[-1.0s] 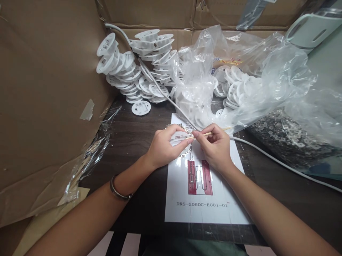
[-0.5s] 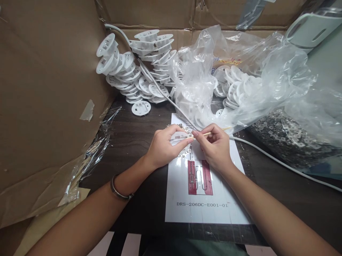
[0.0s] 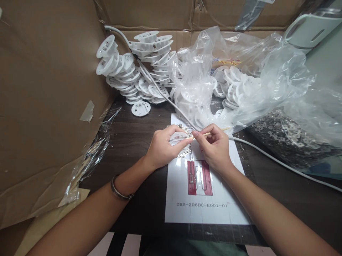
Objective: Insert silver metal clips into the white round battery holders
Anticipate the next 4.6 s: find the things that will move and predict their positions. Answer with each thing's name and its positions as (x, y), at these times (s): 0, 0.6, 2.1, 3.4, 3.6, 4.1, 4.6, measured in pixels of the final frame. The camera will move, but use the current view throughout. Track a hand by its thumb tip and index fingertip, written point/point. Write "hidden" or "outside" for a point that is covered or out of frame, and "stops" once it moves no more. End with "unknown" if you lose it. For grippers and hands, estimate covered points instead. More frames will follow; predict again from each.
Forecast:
white round battery holder: (179, 139) (179, 140) (181, 138) (184, 144) stops
thin wooden stick: (209, 134) (209, 134) (205, 143) (203, 142) (203, 142) (206, 135) (204, 141)
right hand: (192, 132)/(199, 138) (193, 132)/(200, 139) (197, 129)/(205, 144) (191, 140)/(195, 147) (190, 141)/(196, 147) (198, 137)/(196, 133) (192, 141)/(194, 143)

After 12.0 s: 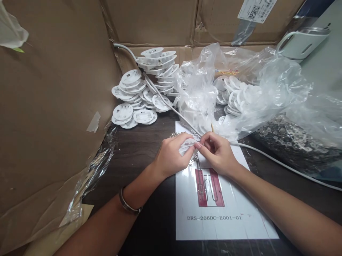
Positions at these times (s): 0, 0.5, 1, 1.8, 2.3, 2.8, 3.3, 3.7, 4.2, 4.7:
thin wooden stick: (213, 134) (208, 137) (216, 133) (212, 130) (211, 129) (210, 129) (207, 130) (209, 129) stops
left hand: (194, 145)/(195, 141) (191, 145)/(196, 141) (189, 141)/(193, 138) (198, 144)/(202, 145) (195, 141)/(198, 142) (195, 141)/(197, 146) (196, 144)/(199, 148) (196, 142)/(198, 147) (194, 145)/(196, 137) (192, 147)/(194, 141)
right hand: (195, 145)/(202, 149) (199, 145)/(199, 149) (197, 141)/(197, 143) (201, 143)/(201, 145) (198, 140)/(197, 143) (198, 139)/(198, 142) (199, 142)/(199, 146) (199, 142)/(198, 144) (197, 142)/(201, 146) (195, 143)/(199, 148)

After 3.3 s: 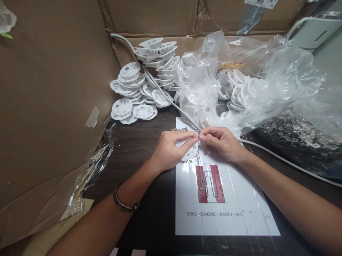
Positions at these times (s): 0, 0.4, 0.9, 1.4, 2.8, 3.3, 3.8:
thin wooden stick: (208, 125) (210, 124) (213, 124) (212, 125) (213, 123) (211, 124) (215, 135)
left hand: (197, 139)/(199, 144) (196, 138)/(199, 143) (194, 141)/(196, 133) (192, 143)/(194, 137) (198, 143)/(197, 136) (199, 143)/(198, 139) (198, 143)/(199, 139)
right hand: (199, 138)/(199, 142) (200, 138)/(199, 140) (198, 138)/(202, 142) (195, 139)/(199, 144) (199, 135)/(201, 139) (196, 138)/(201, 143) (214, 127)/(216, 126)

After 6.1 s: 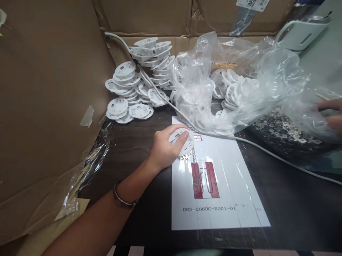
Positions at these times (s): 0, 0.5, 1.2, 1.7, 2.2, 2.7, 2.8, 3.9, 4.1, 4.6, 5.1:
thin wooden stick: hidden hidden (214, 128) (214, 127) (219, 128) (222, 128) (223, 128) (216, 128) (214, 128) (214, 130) (223, 142)
left hand: (188, 133)/(189, 133) (189, 134)/(189, 134) (186, 133)/(188, 132) (192, 139)/(190, 134) (195, 140)/(191, 134) (194, 141)/(189, 131) (195, 142)/(190, 131) (190, 139)/(190, 134) (191, 139)/(191, 133) (191, 139)/(191, 134) (188, 136)/(188, 132)

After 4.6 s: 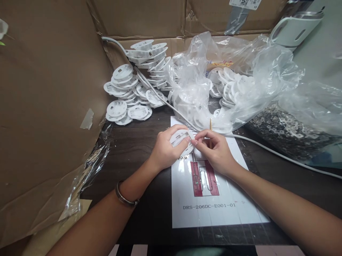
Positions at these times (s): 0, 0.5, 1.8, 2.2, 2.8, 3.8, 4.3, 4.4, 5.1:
thin wooden stick: (211, 128) (219, 139) (219, 141) (218, 141) (221, 140) stops
silver metal clip: (190, 139) (186, 132) (186, 132) (186, 132) (185, 132) (189, 133) stops
right hand: (191, 141)/(194, 142) (210, 133)/(208, 138) (201, 138)/(192, 135) (200, 138)/(190, 135) (204, 135)/(194, 136) (203, 137)/(194, 134) stops

